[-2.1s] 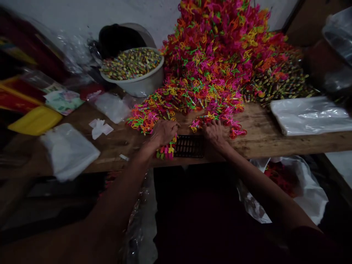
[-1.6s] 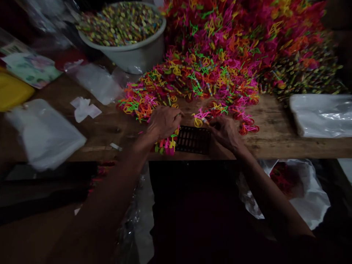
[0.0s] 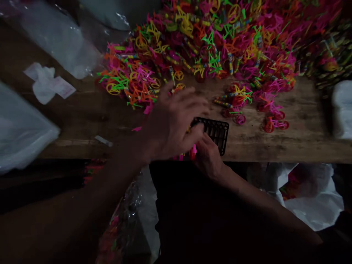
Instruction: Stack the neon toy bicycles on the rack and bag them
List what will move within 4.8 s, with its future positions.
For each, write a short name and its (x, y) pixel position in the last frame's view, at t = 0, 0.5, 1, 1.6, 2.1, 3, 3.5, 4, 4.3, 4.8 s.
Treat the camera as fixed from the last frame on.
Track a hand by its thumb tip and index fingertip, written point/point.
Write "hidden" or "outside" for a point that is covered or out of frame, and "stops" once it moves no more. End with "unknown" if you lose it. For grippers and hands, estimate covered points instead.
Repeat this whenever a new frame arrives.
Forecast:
pink toy bicycle with yellow handlebars: (193, 150) (189, 148) (187, 148) (190, 142) (192, 142) (190, 143) (193, 145) stops
pink toy bicycle with green handlebars: (234, 114) (234, 114) (234, 114) (234, 114) (234, 114) (234, 114) (226, 117) (215, 121) (209, 125) (220, 124)
left hand: (202, 126)/(208, 119) (200, 143)/(197, 138) (199, 146)/(198, 134) (189, 149)/(185, 125) (188, 153)/(185, 134) (194, 147)/(191, 115) (196, 128)/(207, 113) (194, 120)/(202, 104) (196, 120)/(203, 104) (198, 120)/(201, 103)
right hand: (192, 148)/(186, 149) (188, 147)/(185, 149) (188, 146)/(189, 146) (194, 134)/(193, 132) (193, 132)/(192, 131) (191, 127)/(190, 131) (221, 104)/(217, 103) (230, 122)/(230, 124) (221, 130)/(218, 129) (224, 134)/(224, 130)

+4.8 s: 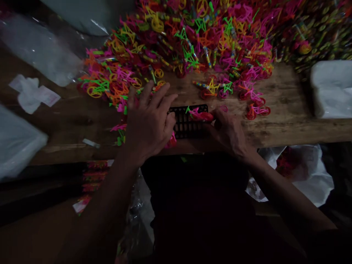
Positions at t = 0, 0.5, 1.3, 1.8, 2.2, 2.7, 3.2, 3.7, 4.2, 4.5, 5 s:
pink toy bicycle with green handlebars: (199, 115) (195, 110) (169, 105) hidden hidden hidden hidden (167, 107) stops
yellow toy bicycle with orange handlebars: (210, 88) (210, 88) (210, 88) (210, 88) (204, 99) (195, 115) (195, 115) (203, 120) (183, 127) (179, 130) (177, 134)
right hand: (206, 125)/(205, 121) (191, 118)/(186, 118) (173, 112)/(166, 108) (180, 113)/(173, 111) (199, 85)/(198, 86) (209, 113)/(209, 114) (204, 122)/(201, 126) (196, 127)/(199, 129) (181, 132)/(174, 130) (181, 137)/(173, 131) (179, 133)/(175, 136)

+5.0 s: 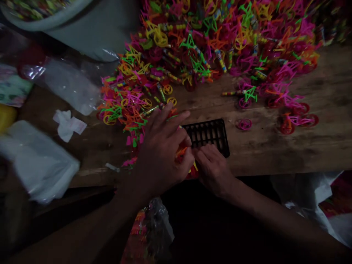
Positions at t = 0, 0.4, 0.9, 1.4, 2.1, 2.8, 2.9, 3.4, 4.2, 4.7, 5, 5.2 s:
green toy bicycle with pink wheels: (248, 96) (248, 96) (228, 97) (195, 99) (216, 128) (188, 127) (185, 127) hidden hidden hidden hidden hidden
left hand: (186, 147)/(188, 148) (186, 143)/(189, 145) (197, 146)/(204, 114) (182, 97)/(185, 80) (174, 117)/(179, 99) (173, 122)/(182, 113) (174, 122)/(181, 116) (191, 112)/(190, 105) (187, 120)/(191, 127) (186, 119)/(190, 124) (188, 118)/(192, 122) (188, 117)/(192, 122)
right hand: (195, 159)/(190, 160) (199, 156)/(194, 158) (229, 89)/(228, 92) (226, 95)/(220, 91) (211, 130)/(203, 133) (193, 129)/(188, 132) (193, 130)/(186, 130) (193, 129)/(186, 128) (174, 76)/(176, 79) (204, 67)/(203, 75) (254, 72)/(241, 91) (252, 144)/(242, 141)

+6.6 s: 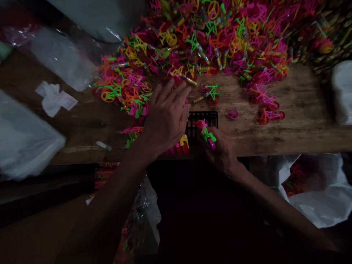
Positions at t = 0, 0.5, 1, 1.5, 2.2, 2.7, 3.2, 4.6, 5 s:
green toy bicycle with pink handlebars: (207, 135) (195, 139) (190, 142) (191, 144) (193, 146) stops
green toy bicycle with red wheels: (212, 93) (212, 93) (212, 93) (212, 93) (216, 111) (218, 124) (222, 125) (195, 107) (194, 106)
left hand: (187, 105)/(192, 89) (186, 103)/(194, 99) (186, 118)/(189, 85) (189, 125)/(187, 93) (187, 101)/(186, 73) (191, 102)/(189, 111) (196, 103)/(197, 112) (200, 105)/(200, 104) (197, 90)/(200, 104)
right hand: (201, 138)/(197, 136) (196, 143)/(192, 143) (193, 142)/(188, 142) (192, 139)/(189, 143) (199, 98)/(190, 95) (234, 127)/(233, 127) (230, 131)/(222, 124) (202, 90)/(198, 94) unknown

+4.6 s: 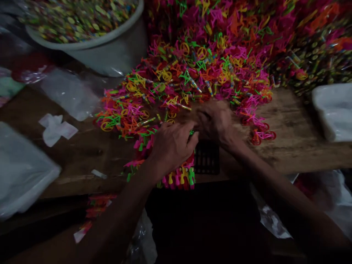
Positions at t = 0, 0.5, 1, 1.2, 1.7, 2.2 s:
yellow toy bicycle with pink handlebars: hidden hidden (204, 99) (210, 111) (225, 117) (243, 113)
left hand: (197, 133)/(197, 129) (193, 122)/(197, 131) (197, 133)/(194, 128) (196, 131)/(186, 133) (194, 133)/(192, 129) (215, 119)/(223, 84)

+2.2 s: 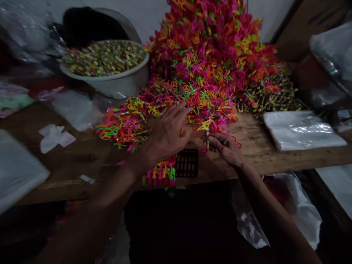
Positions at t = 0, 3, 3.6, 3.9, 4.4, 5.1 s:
yellow toy bicycle with pink handlebars: (205, 126) hidden (199, 136) (200, 136) (198, 141) (205, 139)
right hand: (206, 138)/(204, 145) (230, 145)/(215, 135) (215, 130)/(207, 137) (215, 133)/(207, 137) (211, 141)/(203, 141) (218, 132)/(209, 144)

